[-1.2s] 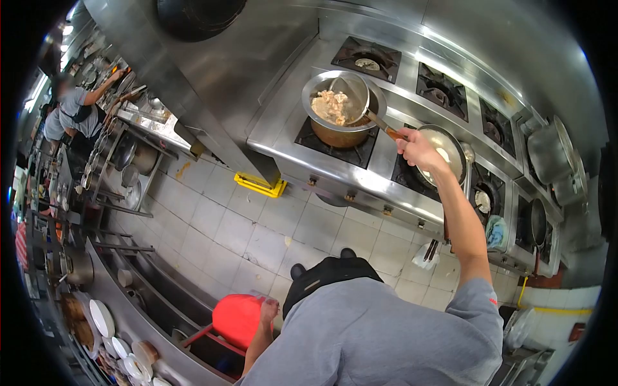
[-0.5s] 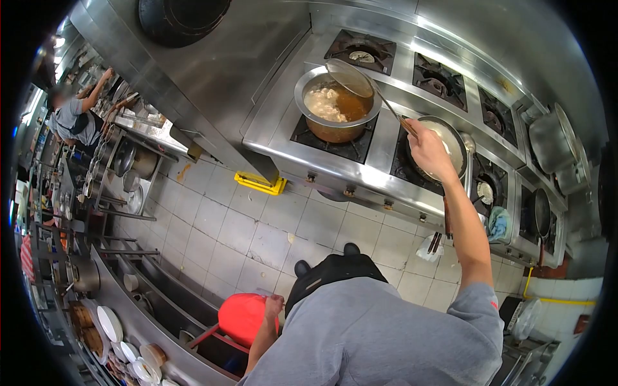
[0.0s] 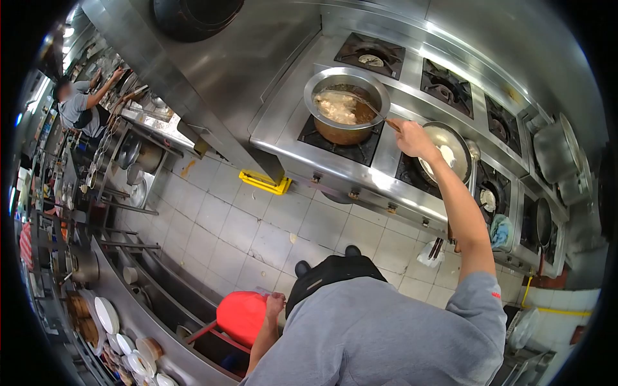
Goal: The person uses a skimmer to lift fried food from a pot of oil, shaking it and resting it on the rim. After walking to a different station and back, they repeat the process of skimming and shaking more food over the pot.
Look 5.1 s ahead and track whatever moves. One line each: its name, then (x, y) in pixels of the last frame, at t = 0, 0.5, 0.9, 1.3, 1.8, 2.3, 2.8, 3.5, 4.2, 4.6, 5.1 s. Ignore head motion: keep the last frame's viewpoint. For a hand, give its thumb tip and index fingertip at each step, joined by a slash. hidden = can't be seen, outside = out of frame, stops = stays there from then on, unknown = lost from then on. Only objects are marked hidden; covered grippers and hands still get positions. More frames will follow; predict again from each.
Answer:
wooden-handled mesh skimmer: (361, 104) (370, 111) (353, 119) (358, 117) (371, 113) (360, 118) (365, 118) (361, 119) (359, 113) stops
batch of fried food pieces: (336, 108) (336, 109) (332, 105) (336, 103) (342, 104) (340, 102) (350, 97) (348, 92) (347, 84) stops
right hand: (401, 135)/(394, 123) (409, 118)/(405, 121) (388, 123)/(389, 130) (396, 135)/(394, 137) (412, 125)/(407, 122) (401, 137)/(394, 135) (401, 144)/(395, 143) (394, 153)/(388, 148) (391, 154)/(385, 150) (389, 154)/(384, 152) (387, 155)/(383, 155)

